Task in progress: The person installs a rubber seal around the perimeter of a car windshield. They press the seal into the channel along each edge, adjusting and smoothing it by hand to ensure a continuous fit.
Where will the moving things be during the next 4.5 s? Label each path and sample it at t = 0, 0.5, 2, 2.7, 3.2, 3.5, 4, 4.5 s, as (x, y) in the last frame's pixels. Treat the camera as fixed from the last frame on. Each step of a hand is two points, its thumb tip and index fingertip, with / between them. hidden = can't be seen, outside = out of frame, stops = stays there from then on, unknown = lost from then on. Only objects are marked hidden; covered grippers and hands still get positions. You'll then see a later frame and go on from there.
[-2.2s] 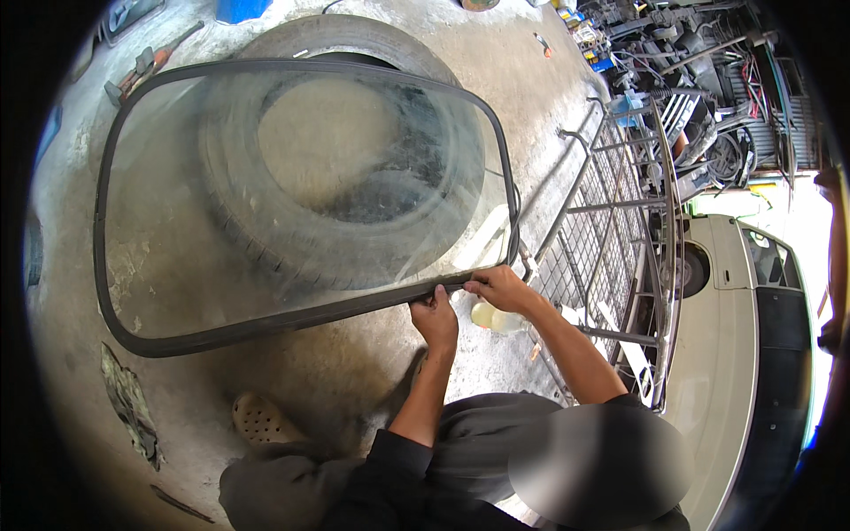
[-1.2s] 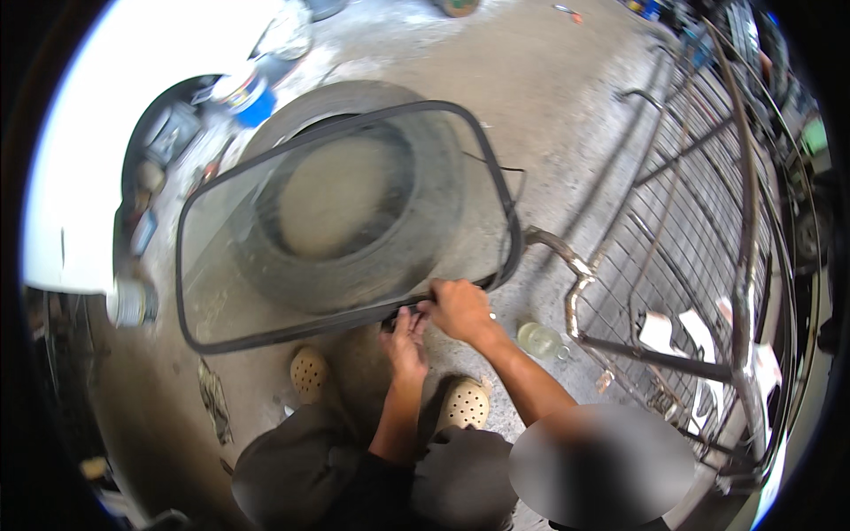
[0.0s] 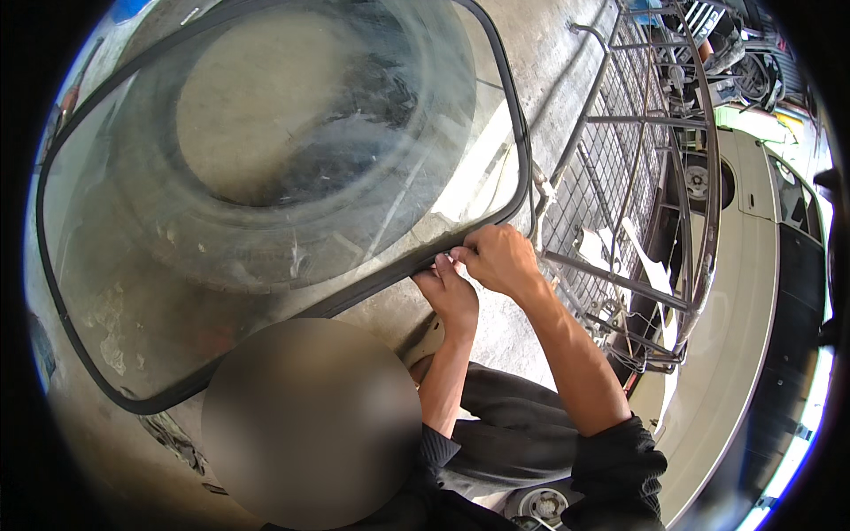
thin black cord: (529, 186) (528, 190) (535, 185) (529, 176) (528, 172) (529, 169) (528, 173) (529, 162)
left hand: (439, 253)/(425, 240) (442, 256)/(439, 248) (453, 252)/(432, 244) (453, 254)/(425, 239) (456, 245)/(426, 237) (454, 245)/(428, 239) (468, 242)/(453, 233) (465, 243)/(459, 236)
right hand: (458, 254)/(469, 256) (455, 252)/(476, 251) (472, 250)/(487, 252) (482, 240)/(479, 235) (473, 249)/(481, 235) (475, 252)/(478, 239) (480, 240)/(482, 231) (471, 244)/(486, 230)

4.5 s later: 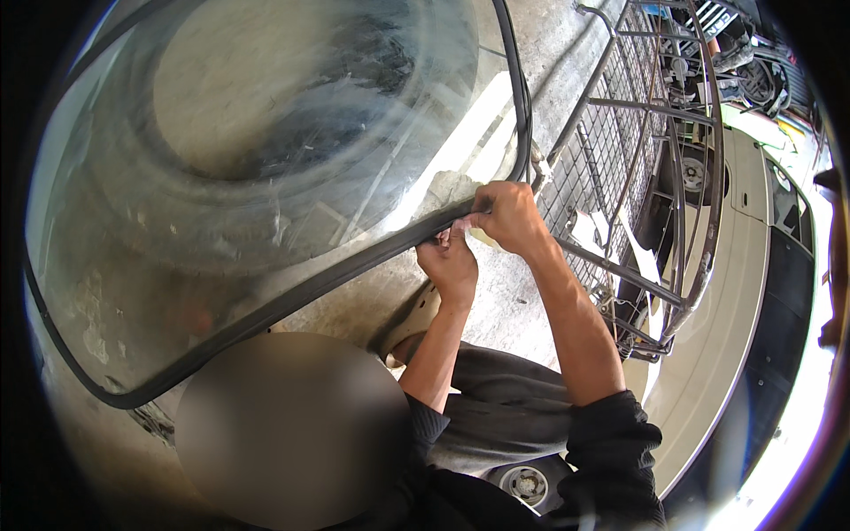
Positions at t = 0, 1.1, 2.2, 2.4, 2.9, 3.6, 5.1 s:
car windshield with black rubber gasket: (266, 146) (270, 152) (274, 150) (275, 151) (278, 150) (266, 145) (253, 126)
thin black cord: (529, 139) (527, 151) (525, 142) (529, 160) (533, 154) (521, 164) (534, 80)
left hand: (456, 220)/(450, 213) (443, 223)/(431, 215) (436, 226)/(418, 217) (450, 226)/(433, 215) (449, 219)/(437, 211) (471, 217)/(461, 205) (385, 202)/(396, 206)
right hand: (463, 222)/(478, 209) (459, 221)/(474, 213) (470, 225)/(476, 211) (472, 222)/(476, 214) (468, 216)/(480, 212) (538, 221)/(505, 204) (486, 163)/(491, 160)

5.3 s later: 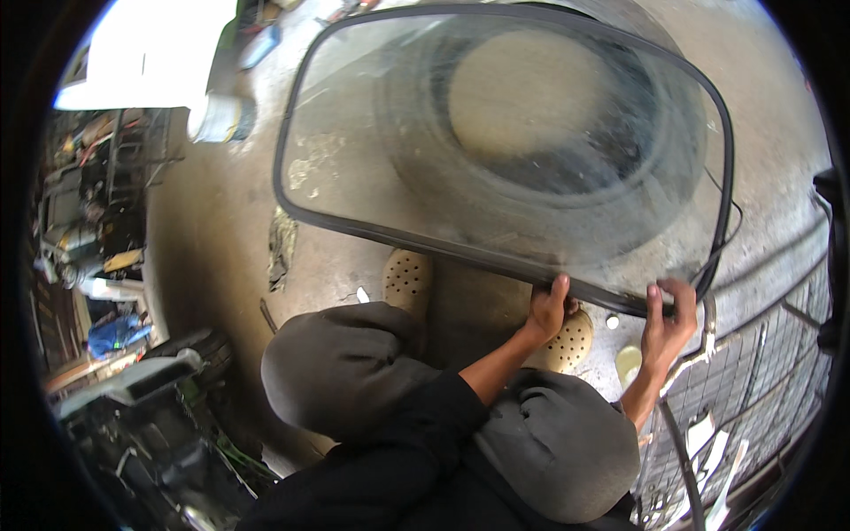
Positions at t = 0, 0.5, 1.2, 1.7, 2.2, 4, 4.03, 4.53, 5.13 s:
car windshield with black rubber gasket: (507, 143) (514, 143) (507, 147) (530, 156) (574, 158) (594, 167) (597, 163) (586, 143) (533, 134)
thin black cord: (730, 234) (738, 240) (738, 240) (738, 240) (738, 240) (747, 279) (748, 277) (811, 220) hidden
left hand: (563, 272)/(571, 290) (526, 255)/(535, 273) (425, 231)/(451, 233) (458, 265)/(480, 278) (629, 240)/(632, 236) (606, 315)/(631, 313) (605, 314)/(633, 312) (606, 309)/(640, 306) (618, 314)/(649, 308)
right hand: (659, 287)/(665, 288) (688, 283)/(689, 280) (684, 277)/(687, 270) (672, 279)/(677, 273) (652, 326)/(667, 314) (657, 306)/(676, 316) (658, 305)/(675, 315) (805, 202)/(805, 201) unknown

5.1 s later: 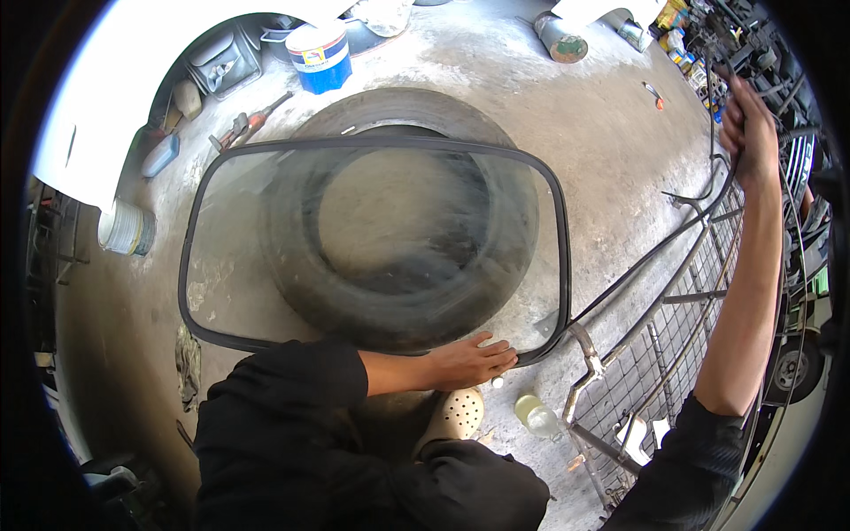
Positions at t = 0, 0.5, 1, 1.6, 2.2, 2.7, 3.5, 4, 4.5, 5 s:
car windshield with black rubber gasket: (375, 250) (366, 248) (391, 253) (406, 248) (394, 254) (380, 251) (351, 251) (361, 259) stops
thin black cord: (733, 166) (548, 59) (558, 228) (550, 269) (558, 268) (557, 257) (572, 240) (584, 249) (578, 263) (597, 250)
left hand: (486, 373)/(511, 358) (492, 376)/(516, 359) (490, 380)/(505, 363) (519, 354)/(524, 356) (550, 344)/(560, 340) (365, 373)/(379, 356) (183, 281)/(195, 294) (186, 283)/(185, 293) stops
right hand: (730, 80)/(711, 72) (527, 36)/(530, 43) (572, 324)/(583, 321) (533, 364)/(544, 352) (500, 358)/(487, 380) (518, 357)/(520, 377) (584, 356)/(567, 366) (599, 341)/(579, 347) (599, 347)/(585, 352) (604, 335)/(589, 338)

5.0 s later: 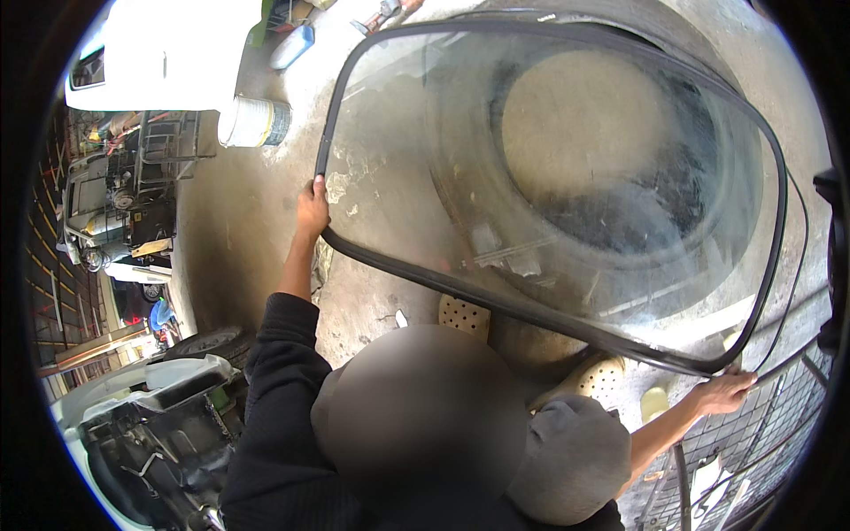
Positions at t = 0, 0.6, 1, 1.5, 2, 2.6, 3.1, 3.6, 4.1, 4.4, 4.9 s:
car windshield with black rubber gasket: (551, 179) (571, 192) (564, 181) (563, 185) (598, 198) (602, 195) (611, 192) (606, 194) (613, 201) (613, 205) (617, 219)
thin black cord: (797, 285) (783, 304) (793, 298) (753, 326) (766, 316) (786, 312) (767, 302) (786, 302) (762, 320) (776, 325) (778, 358)
left hand: (321, 175)/(323, 187) (307, 174)/(311, 188) (306, 177)/(308, 203) (304, 181)/(308, 207) (440, 209)/(448, 187) (608, 339)/(620, 329) stops
right hand: (754, 374)/(741, 364) (759, 379)/(744, 374) (769, 364)/(751, 367) (742, 370)/(735, 376) (750, 369)/(740, 374) (769, 361)/(750, 364) (758, 341)/(746, 358) (774, 344)/(757, 357) (749, 357)/(739, 368) (767, 363)/(753, 370) (773, 385)/(756, 396)

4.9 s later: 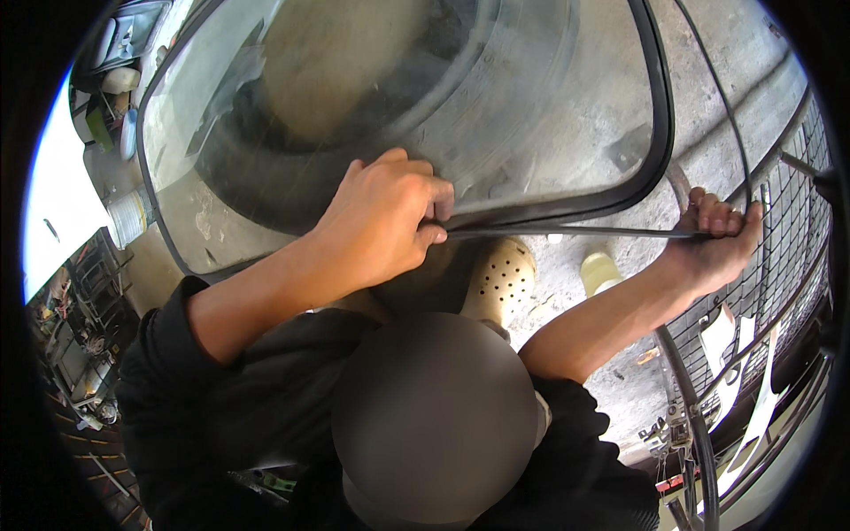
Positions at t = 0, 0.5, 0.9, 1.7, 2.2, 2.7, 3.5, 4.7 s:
car windshield with black rubber gasket: (392, 96) (393, 96) (387, 89) (388, 99) (379, 101) (335, 101) (270, 125) (266, 125)
thin black cord: (744, 166) (603, 221) (565, 231) (562, 227) (588, 153) (488, 244) (294, 196) (357, 358)
left hand: (432, 233)/(433, 216) (428, 229)/(430, 215) (428, 230)/(437, 217) (436, 229)/(441, 213) (397, 249)/(411, 213) (390, 247)/(396, 229) (225, 278)/(214, 273) (156, 287)/(151, 248)
right hand: (755, 208)/(731, 232) (647, 225)/(621, 197) (482, 239)/(490, 217) (481, 222)/(489, 214) (496, 244)/(490, 224) (492, 253)/(492, 239) (431, 322)/(490, 268) (266, 293)/(251, 215)

